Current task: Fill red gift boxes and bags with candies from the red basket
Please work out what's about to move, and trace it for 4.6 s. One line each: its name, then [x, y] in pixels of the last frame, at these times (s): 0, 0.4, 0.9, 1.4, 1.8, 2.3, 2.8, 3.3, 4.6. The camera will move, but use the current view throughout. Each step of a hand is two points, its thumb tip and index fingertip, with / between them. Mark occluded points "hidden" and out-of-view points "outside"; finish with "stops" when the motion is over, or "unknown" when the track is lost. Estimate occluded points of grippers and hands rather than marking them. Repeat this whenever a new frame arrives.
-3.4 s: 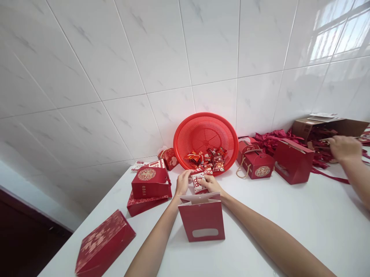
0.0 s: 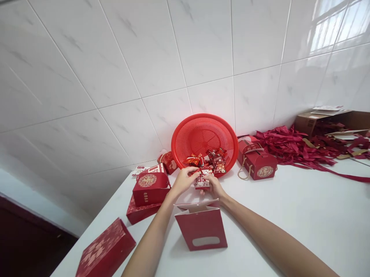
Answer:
small pink and white candy: hidden hidden hidden hidden hidden hidden [203, 154] [200, 176] hidden
left hand: [199, 172]/[201, 170] [198, 175]/[203, 171] [199, 159]/[205, 158] [200, 164]/[206, 162] [197, 160]/[204, 160] [199, 166]/[206, 162] [203, 154]/[203, 152] [196, 183]/[201, 179] [196, 210]/[200, 197]
right hand: [201, 177]/[200, 179] [200, 176]/[199, 179] [199, 177]/[199, 180] [198, 177]/[198, 180] [198, 177]/[198, 180] [197, 178]/[198, 180] [198, 177]/[198, 180] [199, 176]/[198, 178] [207, 190]/[197, 176]

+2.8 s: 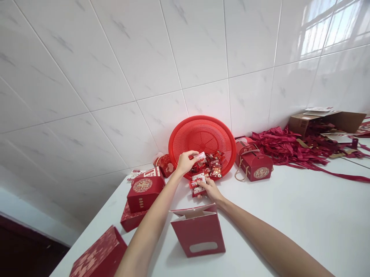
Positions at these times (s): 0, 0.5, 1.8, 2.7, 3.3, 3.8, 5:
red gift bag with window: [198, 232] [198, 232] [204, 230] [204, 231] [205, 232] [205, 232] [207, 216]
bunch of red and white candy packets: [198, 185] [198, 187] [201, 181] [192, 190] [195, 209] [199, 214] [204, 240]
small pink and white candy: [200, 156] [197, 180] hidden hidden hidden hidden hidden
left hand: [199, 156]/[200, 154] [193, 186]/[198, 183] [193, 215]/[197, 201] [193, 224]/[199, 200] [194, 229]/[201, 203] [195, 230]/[202, 197] [191, 204]/[192, 175]
right hand: [195, 181]/[195, 183] [196, 179]/[195, 181] [203, 195]/[193, 181] [189, 197]/[192, 195] [199, 209]/[209, 207] [202, 206]/[207, 216] [208, 192]/[200, 181]

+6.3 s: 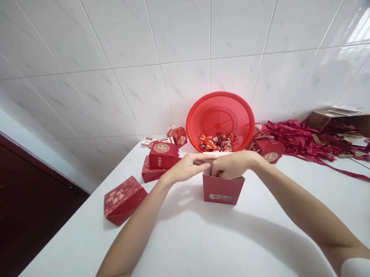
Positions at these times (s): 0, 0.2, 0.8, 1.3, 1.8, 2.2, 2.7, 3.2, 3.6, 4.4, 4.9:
red gift bag with window: [222, 185] [222, 187] [221, 187] [222, 186] [222, 185] [222, 181] [222, 178] [238, 168] [319, 125] [296, 146] [296, 146]
bunch of red and white candy packets: [220, 198] [220, 198] [220, 200] [220, 200] [219, 200] [221, 195] [223, 189] [240, 180] [303, 131] hidden hidden
red gift box with gold emblem and white interior: [164, 155] [164, 155] [164, 155] [164, 155] [164, 155] [164, 155] [164, 155] [164, 155] [164, 155] [164, 155] [185, 162]
left hand: [212, 166]/[220, 158] [211, 166]/[220, 159] [211, 166]/[219, 158] [211, 166]/[220, 159] [214, 164]/[221, 160] [214, 169]/[220, 148] [213, 164]/[213, 166] [213, 170]/[211, 172] [194, 150]/[191, 151] [167, 154]/[163, 143] [171, 168]/[177, 145]

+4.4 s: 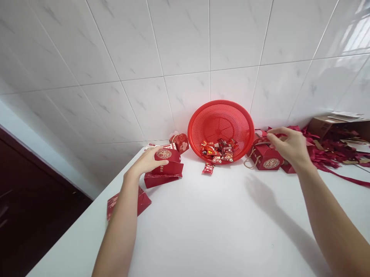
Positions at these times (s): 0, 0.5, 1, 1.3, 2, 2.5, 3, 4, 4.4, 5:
red gift box with gold emblem and white interior: [166, 161] [187, 167] [200, 170] [202, 168] [204, 185] [208, 192] [214, 201] [218, 202] stops
red candy packet: [208, 168] [208, 168] [208, 168] [208, 168] [208, 168] [208, 168] [208, 168] [218, 170] [238, 168] [236, 169]
left hand: [169, 160]/[165, 149] [172, 173]/[178, 150] [195, 175]/[195, 168] [196, 170]/[191, 174] [206, 182]/[210, 182] [193, 182]/[211, 167] [204, 208]/[210, 175] [209, 155]/[211, 146] [211, 154]/[214, 146] [215, 169]/[220, 168]
right hand: [268, 136]/[265, 135] [214, 167]/[214, 167] [206, 167]/[206, 169] [208, 174]/[203, 175] [203, 197]/[205, 201] [212, 184]/[208, 170] [213, 207]/[215, 182] [220, 174]/[218, 170] [230, 148]/[230, 146] [235, 175]/[234, 170]

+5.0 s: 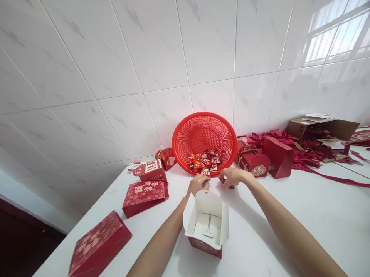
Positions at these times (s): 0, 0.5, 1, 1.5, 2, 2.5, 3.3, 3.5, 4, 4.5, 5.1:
red plastic basket: [205, 144] [205, 144] [205, 144] [207, 145] [199, 150] [201, 150] [200, 149] [200, 150] stops
left hand: [206, 183]/[210, 182] [206, 182]/[211, 179] [205, 182]/[208, 169] [200, 178]/[204, 168] [201, 177]/[201, 174] [195, 171]/[198, 166] [201, 176]/[205, 169] [201, 175]/[203, 170] [201, 176]/[203, 168] [201, 172]/[202, 170] [202, 176]/[205, 167]
right hand: [226, 189]/[224, 184] [212, 172]/[207, 164] [210, 171]/[209, 165] [212, 163]/[211, 162] [208, 167]/[210, 167] [209, 164]/[210, 160] [212, 169]/[208, 164] [212, 168]/[208, 164] [206, 163]/[206, 165] [211, 164]/[209, 162] [210, 160]/[209, 159]

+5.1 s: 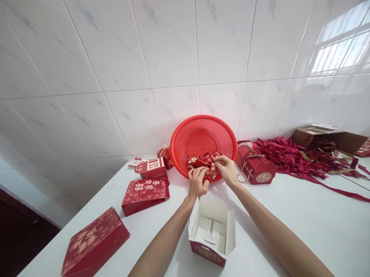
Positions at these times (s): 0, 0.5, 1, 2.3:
left hand: [205, 178]/[209, 169] [203, 173]/[205, 169] [203, 171]/[205, 172] [209, 182]/[209, 191]
right hand: [215, 162]/[213, 161] [207, 165]/[208, 163] [205, 167]/[208, 165] [214, 160]/[214, 160]

